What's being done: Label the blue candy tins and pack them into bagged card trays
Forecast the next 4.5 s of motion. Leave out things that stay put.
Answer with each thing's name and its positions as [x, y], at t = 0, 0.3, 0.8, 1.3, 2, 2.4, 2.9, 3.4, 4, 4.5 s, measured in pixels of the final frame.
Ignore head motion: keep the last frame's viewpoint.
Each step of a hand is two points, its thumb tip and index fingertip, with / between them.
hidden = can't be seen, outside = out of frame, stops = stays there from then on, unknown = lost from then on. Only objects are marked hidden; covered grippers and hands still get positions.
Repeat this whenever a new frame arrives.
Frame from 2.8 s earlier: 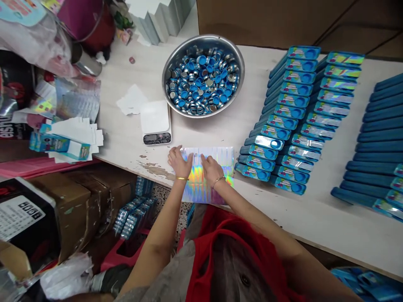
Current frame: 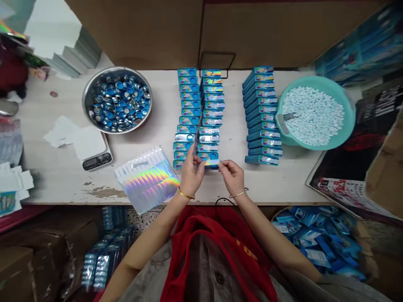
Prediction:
bunch of blue candy tins: [208, 154] [208, 154] [208, 154] [208, 154] [208, 154] [205, 157] [202, 157] [218, 153] [229, 155] [229, 155]
bunch of blue candy tins: [212, 84] [212, 84] [212, 84] [212, 84] [212, 84] [212, 84] [205, 90] [218, 90] [220, 95] [220, 95]
bunch of blue candy tins: [212, 120] [212, 120] [212, 120] [212, 120] [212, 120] [212, 120] [212, 120] [212, 120] [207, 120] [228, 129]
holographic label strip: [199, 128] [208, 133] [213, 148] [220, 165] [214, 165] [211, 164] hidden hidden hidden hidden
left hand: [203, 162]/[194, 142] [207, 155]/[201, 136] [208, 152]/[193, 134] [212, 164]/[209, 167] [209, 162]/[197, 152] [211, 173]/[212, 146] [206, 167]/[214, 142] [222, 165]/[230, 141] [200, 142]/[203, 132] [132, 170]/[129, 162]
right hand: [219, 164]/[219, 169] [223, 158]/[222, 163] [222, 161]/[215, 156] [232, 165]/[225, 172] [221, 165]/[218, 158] [223, 134]/[233, 119] [196, 82]/[198, 71] [212, 86]/[213, 74] [200, 132]/[197, 111] [220, 136]/[219, 120]

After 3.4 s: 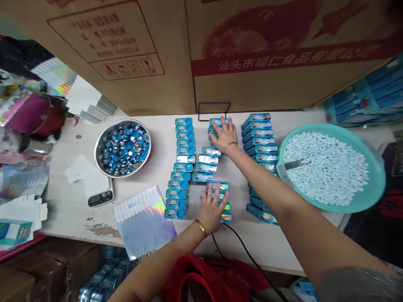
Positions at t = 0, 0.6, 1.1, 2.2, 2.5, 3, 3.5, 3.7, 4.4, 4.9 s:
holographic sticker sheet: [144, 221] [144, 221] [149, 227] [85, 296] outside [164, 230] [173, 189] [174, 183] stops
bunch of blue candy tins: [218, 201] [230, 206] stops
bunch of blue candy tins: [207, 165] [206, 166] [231, 173] [234, 165] stops
left hand: [221, 218]/[229, 193] [195, 198]/[198, 186] [131, 216]/[129, 206] [46, 286]/[55, 272] outside [134, 210]/[126, 195] [171, 169]/[170, 167] [176, 160]/[176, 162] [193, 162]/[195, 163] [180, 126]/[174, 132]
right hand: [212, 135]/[213, 123] [197, 183]/[195, 160] [218, 188]/[218, 168] outside/[59, 263] outside [151, 207]/[161, 211] [179, 166]/[189, 168] [189, 156]/[193, 160] [194, 152]/[194, 157] [195, 131]/[192, 138]

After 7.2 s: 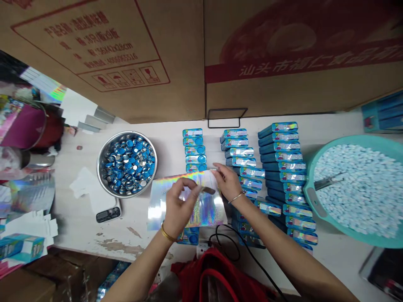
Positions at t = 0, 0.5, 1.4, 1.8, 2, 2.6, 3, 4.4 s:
holographic sticker sheet: [188, 200] [189, 199] [189, 199] [189, 204] [192, 203] [196, 205] [196, 205] [194, 215]
holographic label strip: [203, 188] [198, 145] [195, 142] stops
holographic label strip: hidden hidden hidden hidden hidden [201, 165] [200, 148] [197, 151]
left hand: [200, 186]/[198, 189] [191, 144]/[189, 146] [190, 144]/[176, 136] [201, 179]/[205, 176] [204, 185]/[208, 182] [195, 162]/[188, 166] [190, 148]/[189, 150] [199, 191]/[203, 188]
right hand: [213, 170]/[212, 171] [208, 144]/[210, 151] [205, 152]/[202, 149] [211, 176]/[214, 183] [214, 173]/[216, 179] [214, 165]/[211, 169] [208, 145]/[210, 153] [204, 184]/[207, 185]

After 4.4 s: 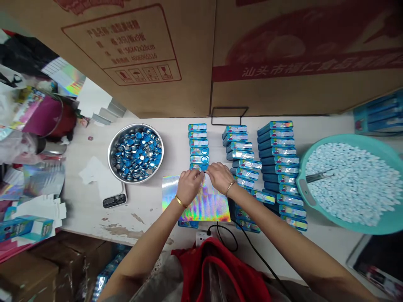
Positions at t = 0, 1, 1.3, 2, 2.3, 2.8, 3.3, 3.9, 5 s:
holographic sticker sheet: [196, 198] [193, 193] [193, 193] [195, 197] [196, 205] [195, 208] [196, 202] [196, 202] [199, 216]
holographic label strip: hidden hidden hidden hidden hidden [193, 193] [204, 160] stops
left hand: [200, 178]/[205, 175] [195, 147]/[194, 150] [197, 150]/[192, 150] [197, 175]/[197, 169] [196, 185]/[201, 180] [189, 191]/[184, 195] [196, 160]/[195, 163] [198, 159]/[185, 152] [196, 207]/[200, 203]
right hand: [206, 171]/[208, 174] [211, 146]/[214, 153] [211, 150]/[210, 152] [205, 174]/[207, 176] [202, 178]/[203, 182] [206, 182]/[202, 178] [213, 159]/[216, 166] [211, 163]/[206, 160] [202, 187]/[202, 190]

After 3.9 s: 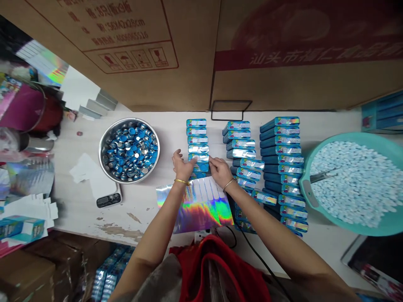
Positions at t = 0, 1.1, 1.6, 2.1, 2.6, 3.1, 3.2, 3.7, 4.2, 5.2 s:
holographic sticker sheet: [195, 205] [197, 219] [192, 213] [192, 213] [192, 213] [192, 219] [195, 221] [194, 225] [187, 230] [187, 230]
holographic label strip: hidden hidden [199, 192] [204, 169] [202, 167] stops
holographic label strip: hidden hidden hidden hidden hidden hidden hidden hidden [199, 190] [198, 175]
left hand: [196, 158]/[182, 150] [194, 209]/[199, 205] [192, 190]/[185, 191] [196, 167]/[195, 169] [197, 166]/[183, 157] [180, 203]/[181, 201] [181, 204]/[184, 199] [190, 230]/[190, 230] [192, 187]/[189, 190] [187, 184]/[180, 173]
right hand: [210, 162]/[204, 158] [200, 188]/[201, 191] [211, 192]/[207, 191] [213, 167]/[213, 173] [210, 174]/[205, 171] [191, 199]/[191, 198] [192, 198]/[193, 200] [196, 195]/[195, 194] [208, 190]/[210, 196] [205, 189]/[207, 191]

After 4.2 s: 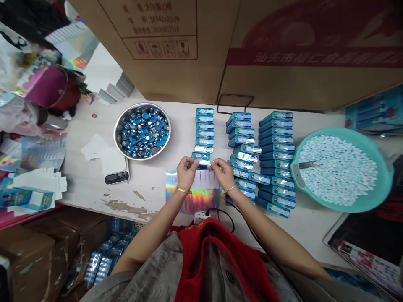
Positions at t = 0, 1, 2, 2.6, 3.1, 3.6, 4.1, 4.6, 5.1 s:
holographic sticker sheet: [193, 190] [193, 190] [223, 194] [266, 170] [266, 170] [266, 170] [262, 165] [268, 165] [266, 169]
holographic label strip: hidden hidden [212, 185] [203, 169] [202, 165] stops
left hand: [198, 160]/[195, 163] [193, 161]/[187, 152] [208, 185]/[207, 185] [200, 168]/[195, 170] [196, 164]/[195, 166] [196, 160]/[183, 149] [255, 141]/[255, 143] [259, 157]/[258, 159] [204, 183]/[197, 185]
right hand: [212, 162]/[212, 169] [208, 166]/[209, 170] [226, 164]/[226, 170] [210, 170]/[210, 174] [210, 165]/[210, 169] [204, 169]/[203, 164] [267, 146]/[260, 147] [266, 146]/[260, 147] [214, 187]/[213, 191]

